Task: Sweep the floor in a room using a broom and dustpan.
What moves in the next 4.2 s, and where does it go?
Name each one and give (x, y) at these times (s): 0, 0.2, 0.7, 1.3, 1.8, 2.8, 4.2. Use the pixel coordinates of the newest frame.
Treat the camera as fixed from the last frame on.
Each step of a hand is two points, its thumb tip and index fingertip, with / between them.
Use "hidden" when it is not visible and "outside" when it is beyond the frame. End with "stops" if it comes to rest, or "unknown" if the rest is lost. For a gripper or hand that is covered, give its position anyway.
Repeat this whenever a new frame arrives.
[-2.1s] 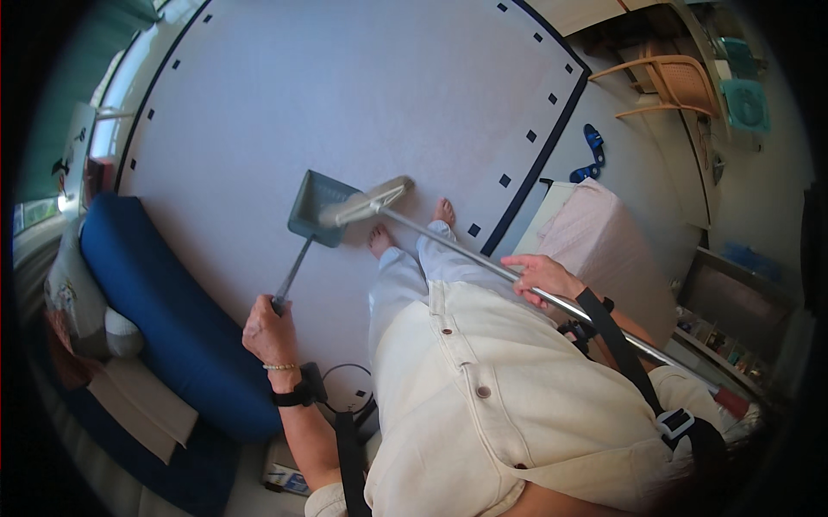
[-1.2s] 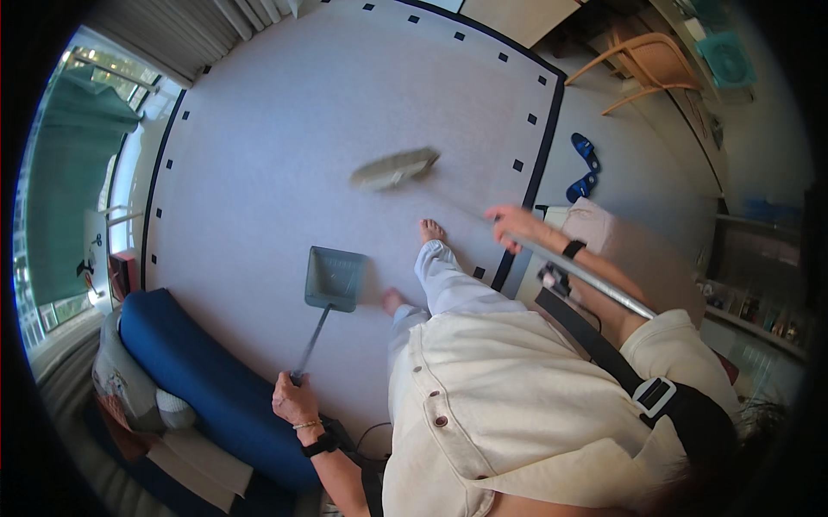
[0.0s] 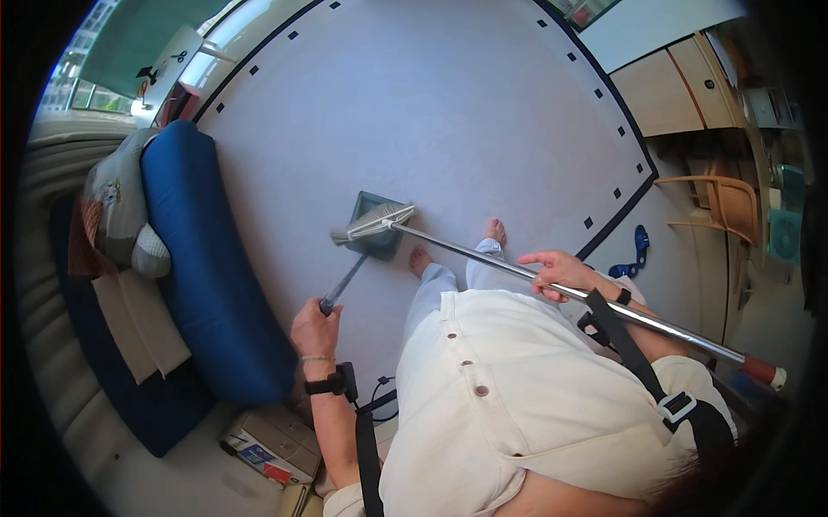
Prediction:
broom with metal handle: (492, 262) (485, 211) (449, 214) (531, 196) (578, 100) (412, 32) (402, 27)
gray-green long-handled dustpan: (375, 233) (371, 235) (363, 237) (391, 205) (377, 120) (300, 45) (291, 48)
left hand: (337, 308)/(323, 307) (337, 311)/(322, 313) (337, 313)/(323, 316) (322, 283)/(306, 287) (304, 212)/(286, 224) (268, 83)/(254, 86) (257, 89)/(243, 92)
right hand: (542, 283)/(525, 261) (529, 236)/(514, 215) (482, 231)/(471, 214) (572, 241)/(555, 219) (612, 131)/(598, 118) (450, 32)/(439, 34) (443, 20)/(434, 26)

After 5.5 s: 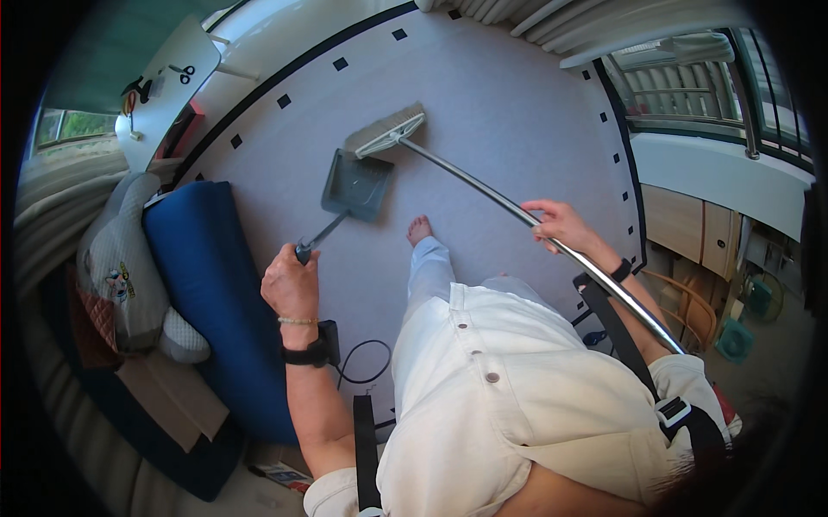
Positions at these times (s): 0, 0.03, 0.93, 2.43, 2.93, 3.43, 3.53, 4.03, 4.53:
broom with metal handle: (495, 196) (498, 194) (512, 148) (430, 234) (526, 187) (501, 266) (507, 269) (543, 144) (518, 72)
gray-green long-handled dustpan: (356, 187) (356, 187) (349, 199) (339, 252) (368, 229) (399, 209) (403, 210) (418, 181) (458, 153)
left hand: (316, 252)/(299, 254) (315, 253)/(298, 255) (306, 298)/(290, 292) (337, 328)/(322, 330) (326, 320)/(310, 317) (337, 287)/(321, 282) (335, 284)/(319, 277) (351, 286)/(336, 281) (407, 277)/(389, 276)
right hand: (534, 231)/(521, 211) (540, 230)/(527, 208) (551, 184)/(539, 161) (494, 246)/(474, 223) (561, 229)/(550, 204) (537, 297)/(523, 271) (545, 302)/(529, 274) (571, 191)/(557, 168) (541, 99)/(527, 85)

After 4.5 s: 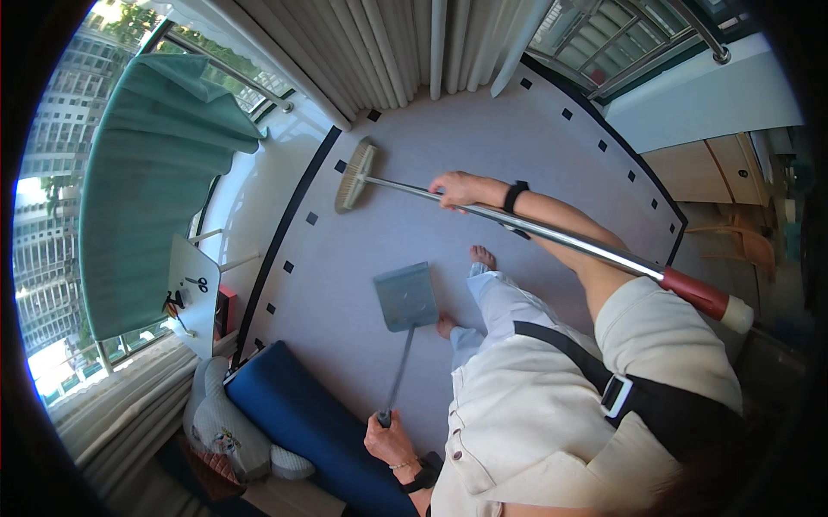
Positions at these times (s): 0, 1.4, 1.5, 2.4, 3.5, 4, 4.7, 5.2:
broom with metal handle: (420, 193) (396, 172) (437, 177) (533, 178) (613, 237) (652, 215) (610, 263) (573, 280)
gray-green long-handled dustpan: (408, 299) (323, 247) (326, 242) (410, 190) (493, 175) (536, 173) (532, 183) (452, 191)
left hand: (400, 413)/(386, 417) (292, 341)/(280, 342) (291, 337)/(279, 338) (337, 284)/(319, 286) (420, 231)/(408, 218) (468, 210)/(460, 198) (452, 207)/(445, 192) (357, 223)/(350, 210)
right hand: (453, 207)/(439, 194) (425, 189)/(422, 178) (468, 199)/(466, 186) (559, 208)/(550, 195) (637, 276)/(628, 260) (662, 244)/(655, 239) (627, 307)/(618, 291) (585, 312)/(580, 304)

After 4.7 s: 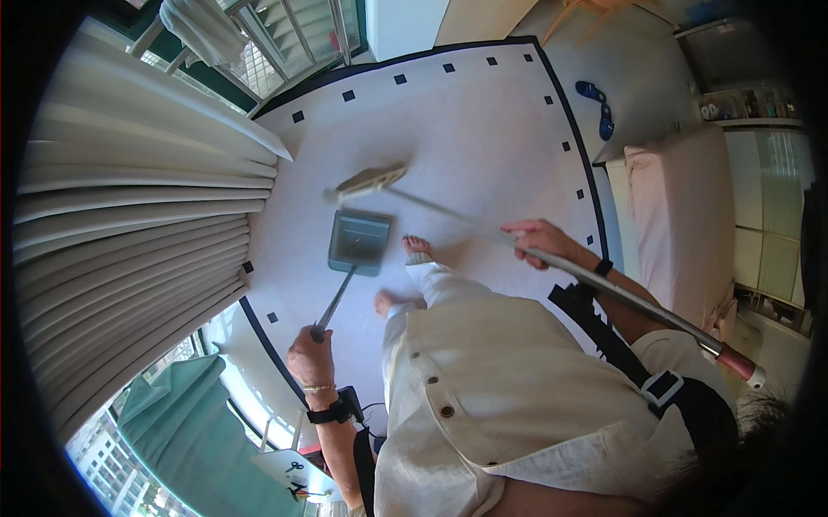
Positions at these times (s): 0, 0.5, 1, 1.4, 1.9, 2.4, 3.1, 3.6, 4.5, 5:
broom with metal handle: (476, 226) (467, 256) (428, 321) (546, 242) (527, 263) (546, 223) (538, 185) (567, 111) (542, 103) (581, 124)
gray-green long-handled dustpan: (358, 244) (326, 306) (336, 308) (374, 264) (439, 208) (438, 173) (449, 120) (461, 96) (466, 85) (481, 81)
left hand: (332, 334)/(318, 331) (308, 387)/(296, 385) (303, 390)/(292, 388) (319, 351)/(308, 346) (369, 271)/(359, 262) (355, 215)/(341, 204) (383, 147)/(369, 139) (397, 117)/(380, 109) (422, 105)/(405, 101) (421, 78)/(406, 71)
right hand: (524, 248)/(507, 233) (499, 272)/(493, 262) (472, 341)/(457, 323) (567, 272)/(561, 256) (550, 286)/(540, 276) (571, 264)/(557, 249) (568, 213)/(555, 207) (590, 140)/(578, 134) (575, 122)/(559, 119) (602, 153)/(589, 148)

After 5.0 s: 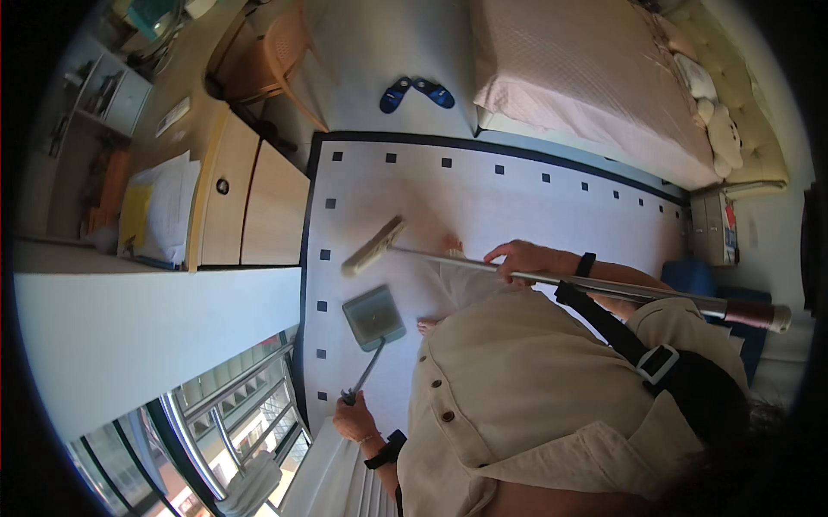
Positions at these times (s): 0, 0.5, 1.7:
broom with metal handle: (463, 262) (516, 171) (407, 71)
gray-green long-handled dustpan: (374, 319) (373, 249) (344, 135)
left hand: (365, 392)/(355, 400) (341, 328)/(327, 336) (319, 197)/(307, 202)
right hand: (507, 274)/(491, 263) (549, 187)/(538, 182) (442, 70)/(435, 74)

